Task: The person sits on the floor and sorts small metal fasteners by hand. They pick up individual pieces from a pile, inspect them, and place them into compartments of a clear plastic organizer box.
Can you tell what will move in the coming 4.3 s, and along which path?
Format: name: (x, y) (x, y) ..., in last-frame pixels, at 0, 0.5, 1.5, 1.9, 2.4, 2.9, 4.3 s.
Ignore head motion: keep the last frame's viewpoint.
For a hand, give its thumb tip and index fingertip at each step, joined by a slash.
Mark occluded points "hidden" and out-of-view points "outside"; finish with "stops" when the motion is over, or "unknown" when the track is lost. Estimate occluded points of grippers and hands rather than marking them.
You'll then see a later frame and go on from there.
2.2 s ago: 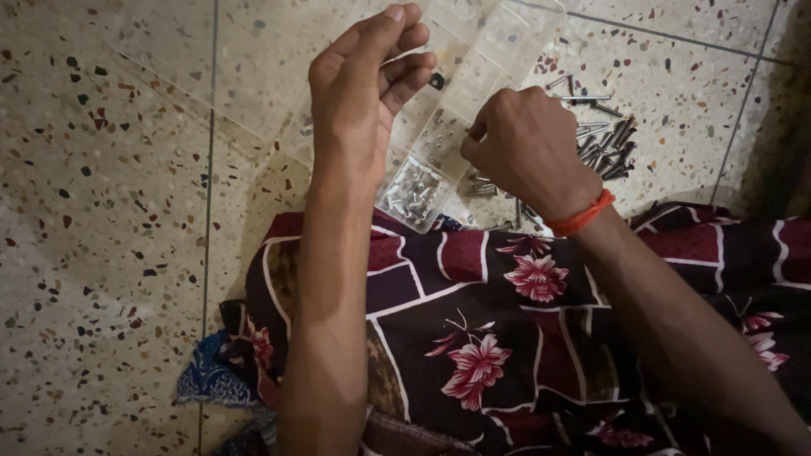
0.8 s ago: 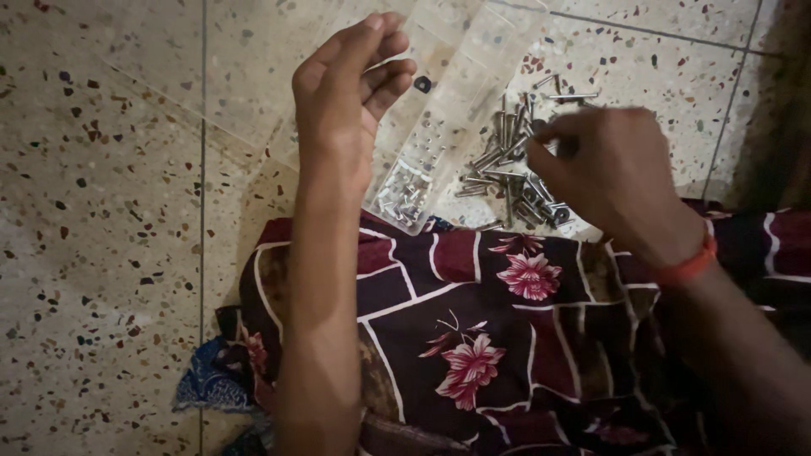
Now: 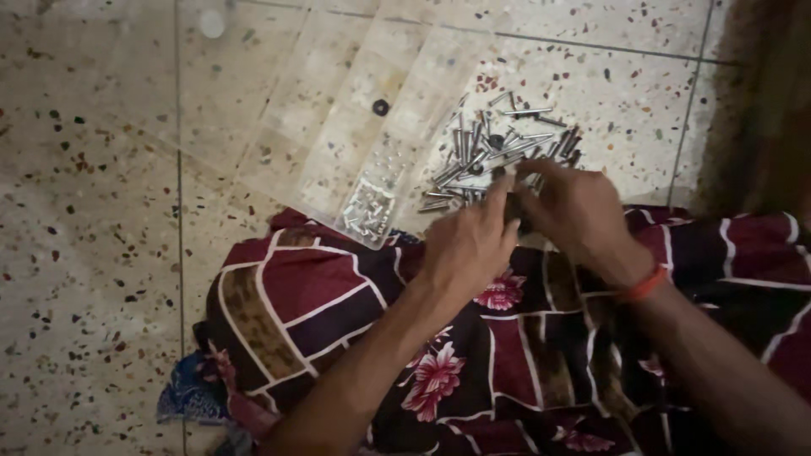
left hand: (514, 222)/(503, 189) (506, 265)/(497, 245) (507, 309)/(496, 307) (511, 311)/(499, 303) (511, 315)/(498, 307) (510, 308)/(503, 300) (507, 297)/(498, 293)
right hand: (520, 191)/(524, 171) (511, 214)/(507, 174) (533, 267)/(511, 225) (539, 281)/(536, 256) (539, 279)/(529, 252) (536, 280)/(509, 232) (514, 275)/(483, 208)

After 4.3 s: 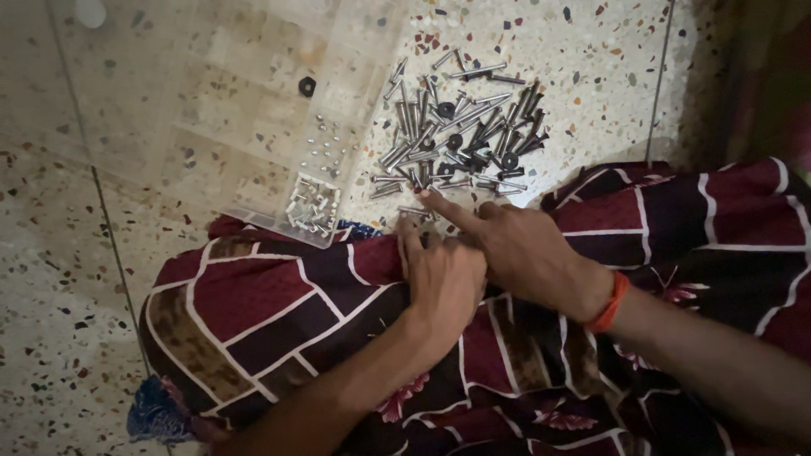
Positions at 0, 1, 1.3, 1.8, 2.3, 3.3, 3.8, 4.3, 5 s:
left hand: (472, 274)/(463, 271) (455, 260)/(447, 253) (447, 255)/(439, 252) (393, 168)/(391, 158) (405, 177)/(402, 169) (396, 179)/(396, 182) (397, 178)/(393, 176) (401, 185)/(399, 168) (407, 181)/(407, 166)
right hand: (473, 254)/(428, 188) (463, 248)/(450, 192) (462, 244)/(445, 188) (460, 229)/(427, 186) (468, 230)/(450, 186) (465, 239)/(441, 181) (463, 234)/(443, 167) (461, 237)/(441, 169) (455, 236)/(442, 168)

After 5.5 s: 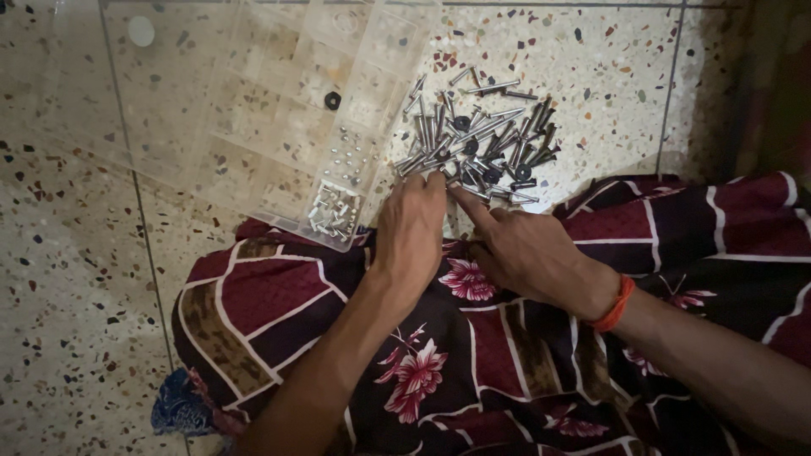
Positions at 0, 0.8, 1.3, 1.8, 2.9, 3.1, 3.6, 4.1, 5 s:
clear plastic organizer box: (281, 96) (281, 96) (281, 96) (279, 90) (282, 85) stops
left hand: (431, 197)/(431, 190) (439, 209)/(435, 189) (439, 210)/(438, 189) (417, 244)/(419, 235) (415, 258)/(422, 262) (418, 258)/(424, 262) (414, 258)/(429, 264) (382, 225)/(383, 213) (294, 156)/(284, 147)
right hand: (472, 251)/(459, 184) (470, 249)/(463, 183) (467, 240)/(458, 186) stops

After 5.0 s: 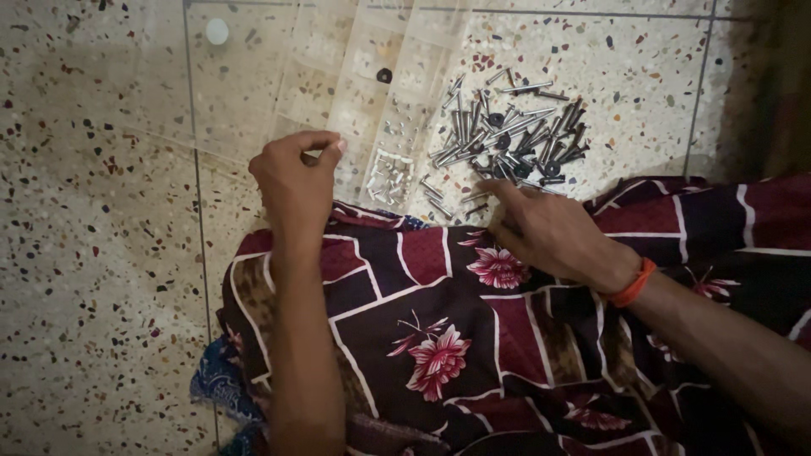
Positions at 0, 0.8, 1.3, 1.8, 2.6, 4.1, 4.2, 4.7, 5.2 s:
silver screw: (332, 148) (351, 151) (356, 147) (356, 147) (355, 144) hidden hidden hidden hidden
left hand: (342, 144)/(334, 136) (350, 150)/(353, 142) (353, 147)/(351, 139) (356, 147)/(353, 140) (356, 147)/(346, 147) (358, 146)/(345, 139) (357, 144)/(347, 142) (371, 154)/(369, 153) (467, 212)/(458, 195)
right hand: (494, 229)/(484, 186) (489, 231)/(480, 185) (490, 232)/(482, 184) (492, 230)/(484, 183) (493, 230)/(487, 181) (490, 228)/(481, 182) (489, 217)/(484, 182) (486, 224)/(485, 205) (490, 225)/(489, 198)

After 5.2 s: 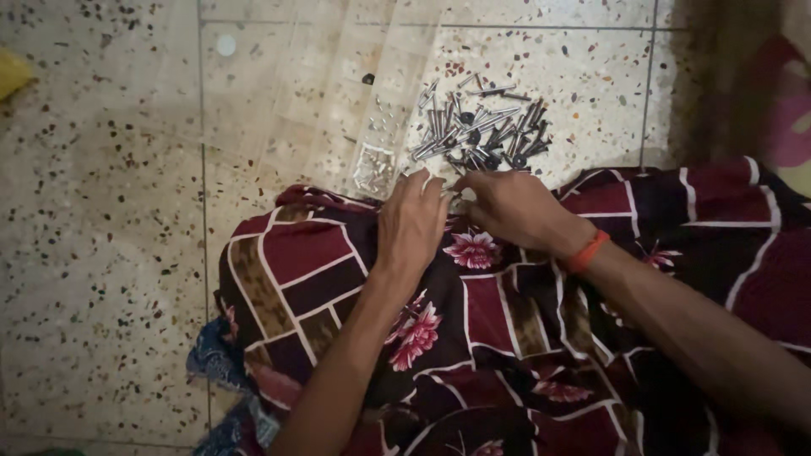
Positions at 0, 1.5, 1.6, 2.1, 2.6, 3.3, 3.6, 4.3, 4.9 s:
silver screw: (424, 185) hidden hidden hidden hidden (327, 128) (326, 128) (319, 129) (318, 130)
left hand: (443, 198)/(435, 184) (409, 182)/(410, 179) (409, 183)/(410, 177) (412, 180)/(412, 173) (418, 188)/(422, 180) (311, 133)/(314, 134) (310, 129)/(312, 131) (308, 117)/(307, 113) (309, 120)/(303, 113)
right hand: (464, 210)/(463, 186) (483, 195)/(480, 175) (483, 195)/(479, 174) (478, 196)/(475, 182) (476, 195)/(473, 181) (469, 195)/(464, 182) (462, 194)/(459, 181) (460, 197)/(456, 181) (473, 185)/(467, 161)

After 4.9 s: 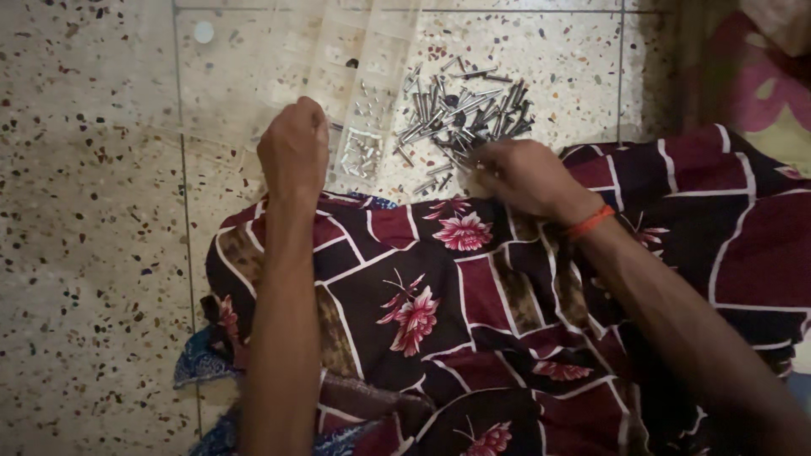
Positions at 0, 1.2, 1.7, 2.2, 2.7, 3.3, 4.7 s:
left hand: (321, 122)/(316, 116) (461, 204)/(426, 148) (464, 196)/(428, 141) (456, 180)/(433, 137) (449, 173)/(427, 133) (450, 174)/(421, 130) (455, 176)/(445, 133)
right hand: (478, 178)/(470, 158) (484, 208)/(489, 144) (470, 200)/(475, 150) (467, 191)/(468, 145) (467, 192)/(468, 150) (468, 189)/(472, 139) (466, 177)/(473, 139)

